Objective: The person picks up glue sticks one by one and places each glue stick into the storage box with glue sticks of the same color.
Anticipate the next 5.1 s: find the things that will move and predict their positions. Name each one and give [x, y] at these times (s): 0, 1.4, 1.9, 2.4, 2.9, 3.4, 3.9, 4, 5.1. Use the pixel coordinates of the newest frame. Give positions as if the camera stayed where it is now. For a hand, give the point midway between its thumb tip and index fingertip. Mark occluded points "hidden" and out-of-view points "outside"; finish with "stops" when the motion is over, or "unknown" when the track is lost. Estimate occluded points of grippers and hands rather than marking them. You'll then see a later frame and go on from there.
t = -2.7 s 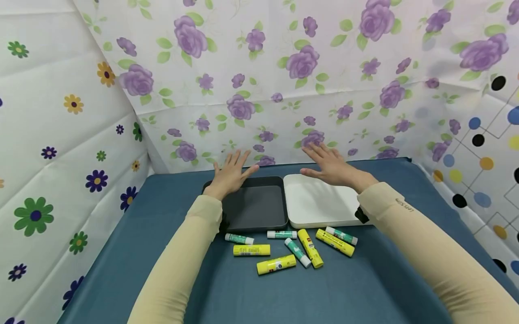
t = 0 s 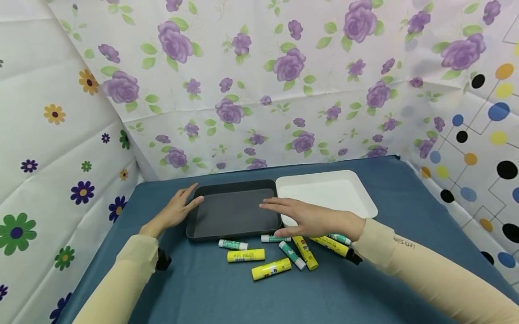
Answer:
yellow glue stick: [272, 269] [272, 269] [272, 269] [270, 270] [270, 270] [270, 270] [268, 270] [268, 270] [284, 225]
left hand: [199, 189] [194, 200] [193, 203] stops
right hand: [264, 219] [264, 264] [262, 267] [262, 272] [265, 270] [265, 269] [263, 268] [264, 268] [280, 224]

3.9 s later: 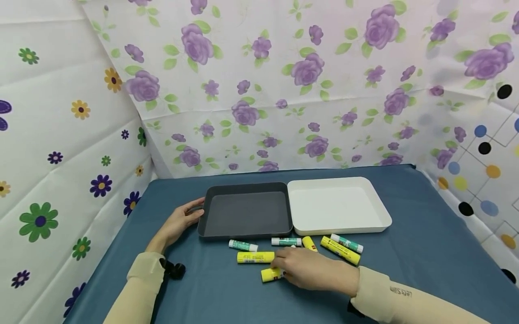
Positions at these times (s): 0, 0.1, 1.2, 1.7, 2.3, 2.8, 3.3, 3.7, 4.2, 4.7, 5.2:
yellow glue stick: [279, 273] [279, 273] [296, 228] [312, 207] [325, 194] [328, 191] stops
right hand: [274, 271] [274, 271] [292, 228] [307, 208] [321, 194] [323, 191] [322, 189] [319, 189] [318, 188] [319, 187] [322, 185]

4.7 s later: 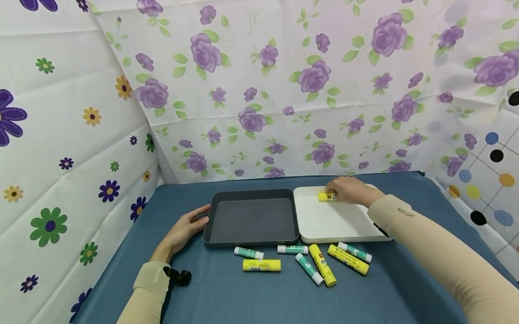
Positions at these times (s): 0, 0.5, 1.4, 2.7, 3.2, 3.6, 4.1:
right hand: [326, 194] [328, 191] [326, 200] [314, 234] [306, 246] [301, 256] [294, 263]

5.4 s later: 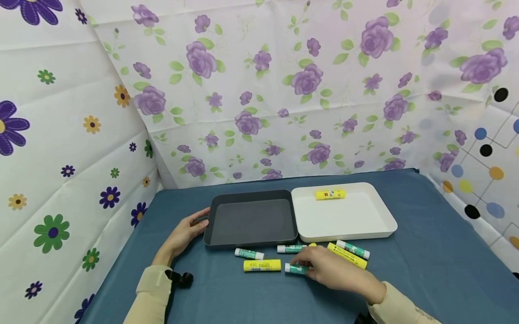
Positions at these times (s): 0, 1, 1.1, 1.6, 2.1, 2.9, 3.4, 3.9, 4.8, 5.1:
green and white glue stick: [300, 269] [297, 257] [296, 257] [298, 251] [298, 232] [285, 208] [276, 200] [269, 196] [261, 195] [259, 197]
right hand: [292, 265] [291, 253] [291, 253] [293, 248] [293, 229] [283, 206] [273, 199] [266, 195] [258, 194] [257, 195]

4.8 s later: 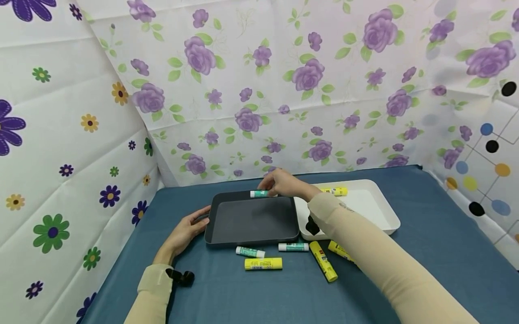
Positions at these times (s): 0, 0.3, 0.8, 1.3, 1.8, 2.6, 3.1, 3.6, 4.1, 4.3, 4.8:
green and white glue stick: [262, 193] [260, 195] [257, 196] [254, 199] [252, 199] [253, 203] [253, 204] [254, 205] [255, 211] stops

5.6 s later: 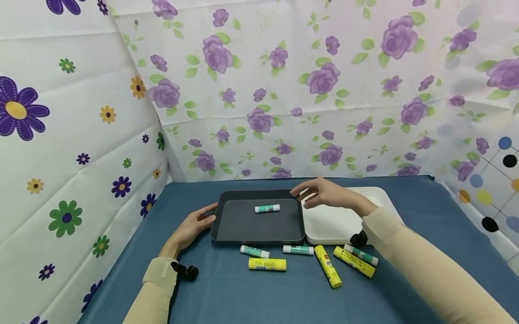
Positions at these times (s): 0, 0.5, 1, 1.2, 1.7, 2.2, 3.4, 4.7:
right hand: [292, 198] [307, 205] [325, 219] [328, 226] [331, 239] [325, 249] [318, 259] [321, 265]

